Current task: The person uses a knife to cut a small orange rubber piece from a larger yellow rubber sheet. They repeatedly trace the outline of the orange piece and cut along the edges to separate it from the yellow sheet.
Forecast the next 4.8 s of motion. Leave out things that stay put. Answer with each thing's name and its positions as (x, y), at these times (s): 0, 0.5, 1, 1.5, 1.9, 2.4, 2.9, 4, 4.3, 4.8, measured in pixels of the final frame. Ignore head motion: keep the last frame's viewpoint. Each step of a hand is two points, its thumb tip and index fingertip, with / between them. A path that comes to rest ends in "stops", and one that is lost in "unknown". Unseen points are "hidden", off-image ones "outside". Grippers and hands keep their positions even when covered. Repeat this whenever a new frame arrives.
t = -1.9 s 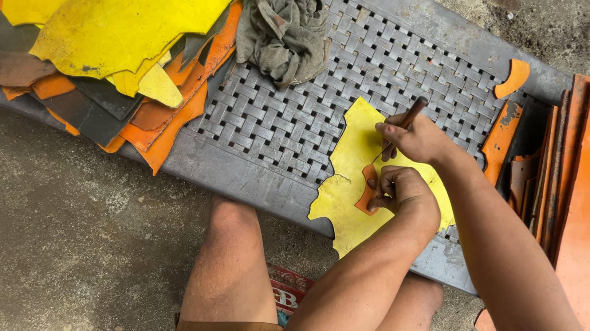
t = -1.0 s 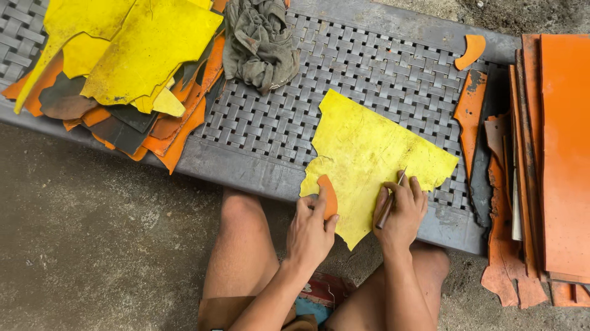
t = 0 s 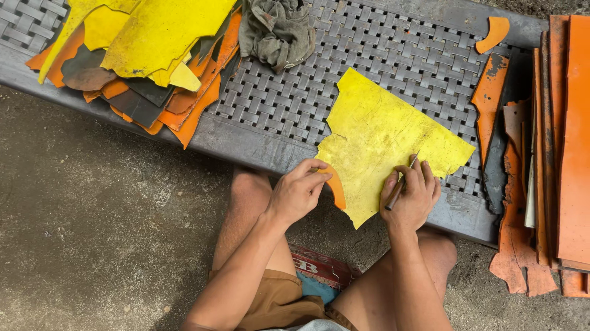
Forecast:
small curved orange rubber template: (336, 186) (337, 164) (335, 159) (335, 159) (337, 160) (336, 159) (337, 161) (337, 161) (338, 160) (332, 155)
wooden-handled pointed knife tool: (398, 187) (402, 188) (364, 192) (365, 191) (366, 191) (365, 193) (381, 181) (382, 146) (380, 193) (368, 224)
left hand: (323, 182)/(329, 175) (338, 185)/(327, 156) (338, 177)/(327, 154) (339, 178)/(329, 158) (322, 174)/(329, 157) (335, 175)/(329, 158) (333, 182)/(335, 167) (335, 182)/(339, 168) (337, 179)/(340, 175) (350, 162)/(348, 165)
right hand: (394, 175)/(399, 168) (400, 172)/(402, 158) (342, 187)/(346, 172) (342, 186)/(347, 173) (342, 188)/(348, 174) (342, 190)/(347, 176) (358, 178)/(357, 167) (359, 137)/(355, 152) (364, 171)/(361, 181) (353, 201)/(352, 199)

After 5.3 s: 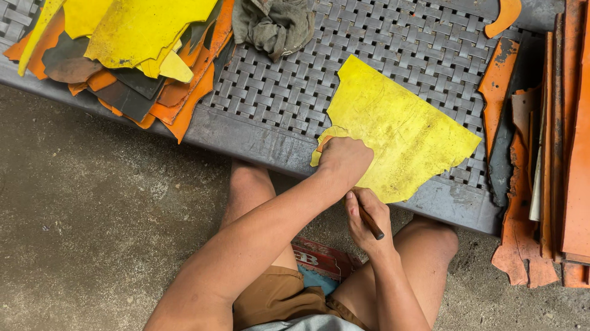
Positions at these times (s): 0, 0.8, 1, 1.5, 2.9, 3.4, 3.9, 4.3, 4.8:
small curved orange rubber template: (324, 143) (346, 172) (351, 174) (352, 177) (342, 151) (337, 158) (336, 154) (362, 171) (354, 183)
wooden-handled pointed knife tool: (368, 219) (341, 139) (340, 141) (342, 145) (448, 128) (415, 179) stops
left hand: (349, 162)/(349, 163) (367, 184)/(363, 174) (369, 183)/(364, 173) (370, 181)/(363, 171) (367, 178)/(360, 167) (346, 190)/(328, 181) (340, 179)/(321, 178) (346, 180)/(340, 154) (341, 170)/(349, 169)
right hand: (349, 195)/(349, 195) (324, 153)/(329, 157) (322, 155)/(330, 161) (323, 157)/(331, 163) (414, 110)/(418, 113) (413, 160)/(416, 157) (412, 158)/(415, 156) stops

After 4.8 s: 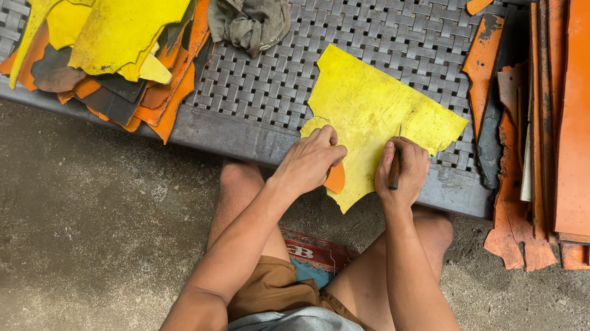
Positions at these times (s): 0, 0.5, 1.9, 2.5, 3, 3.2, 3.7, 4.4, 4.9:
wooden-handled pointed knife tool: (395, 165) (396, 182) (374, 207) stops
left hand: (322, 164)/(329, 162) (340, 199)/(342, 170) (326, 185)/(336, 163) (328, 185)/(338, 163) (317, 179)/(337, 162) (318, 178)/(338, 162) (330, 179)/(337, 162) (329, 175)/(338, 161) (334, 184)/(339, 163)
right hand: (390, 145)/(393, 144) (384, 157)/(384, 151) (346, 200)/(355, 188) stops

